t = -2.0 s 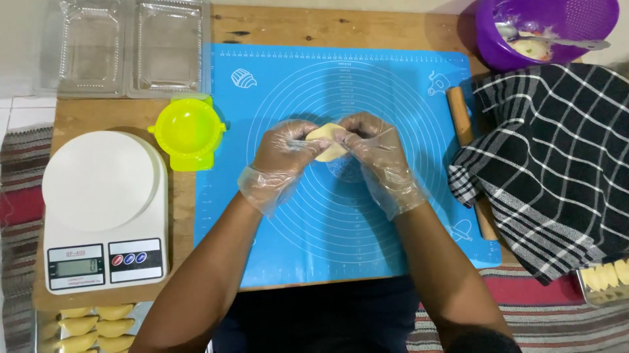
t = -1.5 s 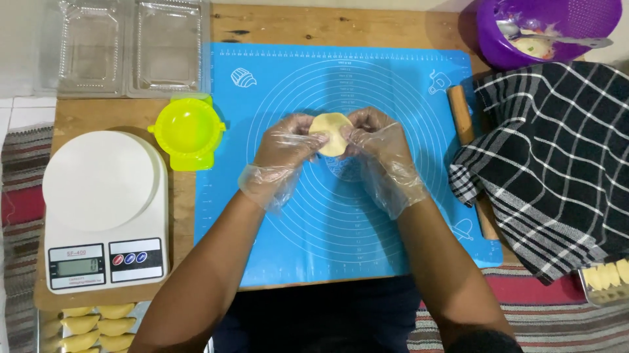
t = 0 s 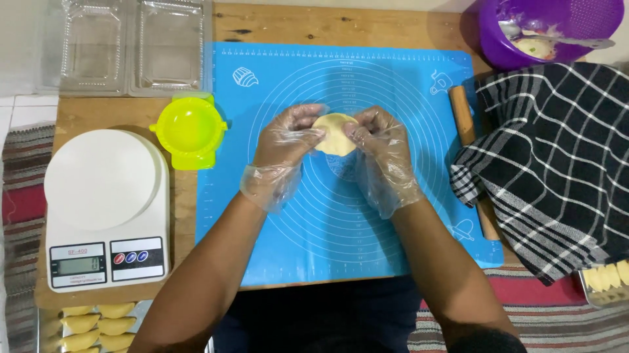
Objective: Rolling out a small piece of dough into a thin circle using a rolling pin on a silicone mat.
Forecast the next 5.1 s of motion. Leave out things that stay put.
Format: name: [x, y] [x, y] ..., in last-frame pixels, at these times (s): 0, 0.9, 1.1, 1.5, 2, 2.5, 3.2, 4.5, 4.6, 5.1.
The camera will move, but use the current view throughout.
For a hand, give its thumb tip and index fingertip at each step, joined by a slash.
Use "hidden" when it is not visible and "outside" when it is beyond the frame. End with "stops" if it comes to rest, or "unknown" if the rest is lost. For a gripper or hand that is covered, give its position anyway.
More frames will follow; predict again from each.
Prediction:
small round piece of dough: [335, 134] [332, 136] [327, 138] [332, 149] [326, 139] [330, 146] [329, 132] [334, 144] [331, 146] [322, 131]
left hand: [328, 131]/[318, 107] [336, 140]/[327, 126] [325, 129]/[320, 126] [328, 141]/[322, 135] [316, 124]/[315, 121] [327, 135]/[325, 128] [333, 136]/[323, 124] [334, 135]/[327, 128] [328, 131]/[322, 129] [327, 131]/[317, 122]
right hand: [338, 124]/[347, 123] [330, 129]/[337, 122] [334, 135]/[341, 130] [332, 134]/[338, 128] [326, 137]/[335, 129] [332, 135]/[339, 128] [333, 133]/[340, 115] [333, 124]/[331, 129] [331, 130]/[330, 131] [329, 137]/[337, 130]

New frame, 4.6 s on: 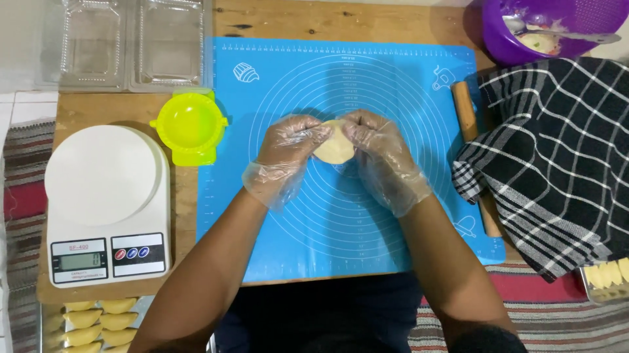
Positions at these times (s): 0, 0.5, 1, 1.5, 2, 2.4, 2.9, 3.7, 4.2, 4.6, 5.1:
small round piece of dough: [334, 142] [324, 127] [324, 124] [327, 123] [328, 122] [325, 133] [333, 139] [325, 133] [323, 126] [328, 130] [330, 137]
left hand: [331, 127]/[325, 125] [330, 127]/[319, 118] [327, 124]/[316, 116] [332, 127]/[317, 117] [329, 129]/[313, 114] [328, 126]/[320, 124] [329, 125]/[322, 124] [319, 117]/[319, 109] [325, 125]/[315, 108] [341, 131]/[329, 110] [341, 139]/[331, 115]
right hand: [334, 126]/[333, 127] [332, 133]/[340, 126] [318, 143]/[329, 128] [326, 134]/[338, 116] [322, 139]/[334, 119] [329, 131]/[336, 124] [338, 122]/[341, 119] [331, 134]/[341, 128] [325, 133]/[337, 123] [329, 126]/[336, 123] [337, 120]/[341, 120]

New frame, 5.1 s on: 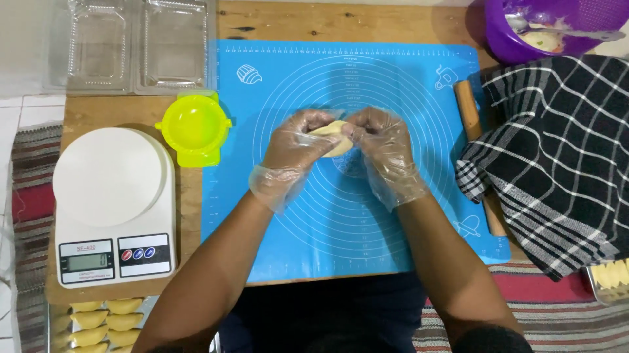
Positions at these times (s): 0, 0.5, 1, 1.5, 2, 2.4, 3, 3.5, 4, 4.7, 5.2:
left hand: [344, 140]/[333, 116] [328, 123]/[328, 117] [337, 127]/[325, 113] [328, 127]/[317, 116] [328, 128]/[322, 113] [325, 120]/[322, 111] [330, 126]/[321, 117] [337, 127]/[330, 118] [331, 124]/[322, 112] [329, 120]/[323, 115] [329, 129]/[325, 122]
right hand: [339, 121]/[343, 121] [332, 134]/[336, 126] [333, 131]/[341, 122] [332, 131]/[339, 123] [325, 135]/[335, 124] [332, 130]/[339, 118] [329, 134]/[337, 126] [331, 130]/[341, 118] [337, 129]/[349, 114] [330, 130]/[339, 123] [334, 126]/[337, 123]

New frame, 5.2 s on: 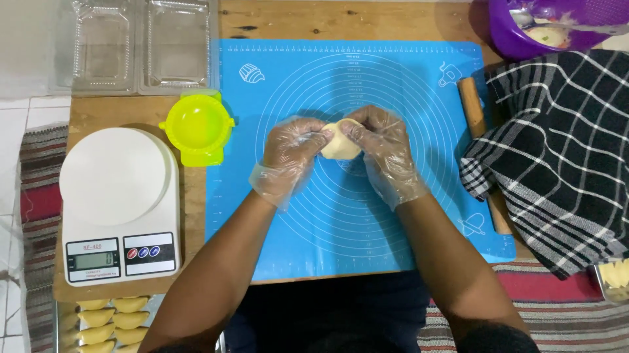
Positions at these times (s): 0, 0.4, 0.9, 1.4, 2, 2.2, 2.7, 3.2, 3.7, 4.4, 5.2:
small round piece of dough: [341, 140] [340, 135] [342, 138] [339, 140] [333, 126] [337, 126] [333, 122] [330, 121] [329, 127] [342, 136] [331, 125]
left hand: [331, 127]/[327, 121] [338, 127]/[332, 109] [333, 124]/[329, 117] [330, 123]/[322, 119] [327, 126]/[318, 118] [331, 129]/[320, 116] [325, 116]/[321, 123] [327, 122]/[316, 115] [321, 122]/[314, 115] [345, 128]/[333, 117] [328, 122]/[321, 111]
right hand: [336, 124]/[339, 121] [339, 132]/[337, 115] [334, 138]/[340, 116] [337, 134]/[343, 119] [335, 133]/[347, 119] [340, 131]/[352, 119] [338, 126]/[351, 115] [340, 130]/[354, 107] [338, 134]/[348, 121] [338, 122]/[341, 121] [342, 118]/[345, 107]

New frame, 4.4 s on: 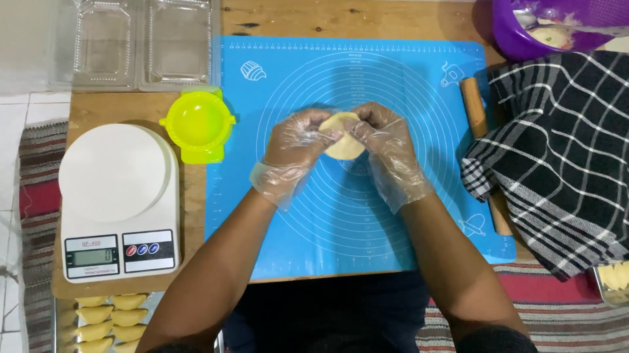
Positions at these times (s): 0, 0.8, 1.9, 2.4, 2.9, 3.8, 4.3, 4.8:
small round piece of dough: [343, 135] [332, 124] [344, 132] [349, 145] stops
wooden rolling pin: [480, 132] [480, 132] [480, 132] [480, 132] [488, 128] [477, 186] [454, 193] [470, 194]
black and white checkered cloth: [562, 156] [562, 156] [562, 156] [562, 156] [562, 156] [562, 156] [586, 196] [594, 193]
left hand: [346, 127]/[335, 116] [330, 121]/[323, 109] [336, 113]/[329, 101] [337, 138]/[334, 125] [334, 146]/[334, 124] [327, 141]/[328, 125] [326, 123]/[321, 106] [331, 124]/[330, 109]
right hand: [339, 121]/[343, 119] [344, 117]/[347, 106] [350, 133]/[353, 115] [370, 139]/[372, 129] [456, 144]/[464, 133] [473, 218]/[505, 196] [474, 270]/[463, 229] [456, 254]/[440, 219]

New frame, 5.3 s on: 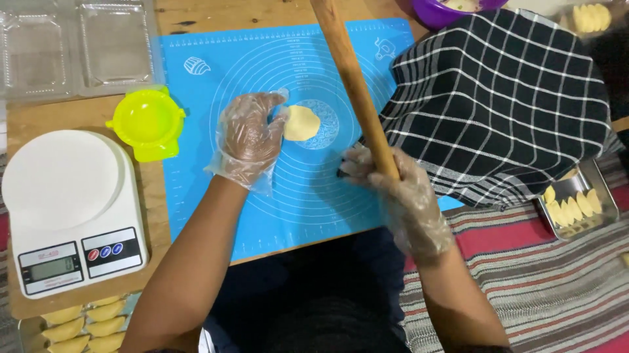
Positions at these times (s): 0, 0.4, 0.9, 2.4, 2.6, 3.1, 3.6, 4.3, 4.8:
wooden rolling pin: [360, 98] [422, 105] [397, 90] [296, 115] [295, 115] [297, 121] [297, 126] [298, 134] [300, 141]
black and white checkered cloth: [493, 111] [507, 110] [499, 109] [493, 108] stops
left hand: [287, 114]/[285, 102] [282, 118]/[281, 101] [273, 112]/[272, 97] [257, 104]/[248, 86] [259, 110]/[247, 82] [263, 114]/[249, 84] [261, 124]/[255, 96] [264, 140]/[262, 116] [255, 157]/[267, 131]
right hand: [359, 175]/[358, 148] [425, 157]/[435, 138] [383, 141]/[392, 134] [324, 89]/[333, 63] [323, 89]/[331, 61] [325, 99]/[329, 73] [327, 110]/[328, 81] [335, 125]/[329, 93] [335, 141]/[333, 106]

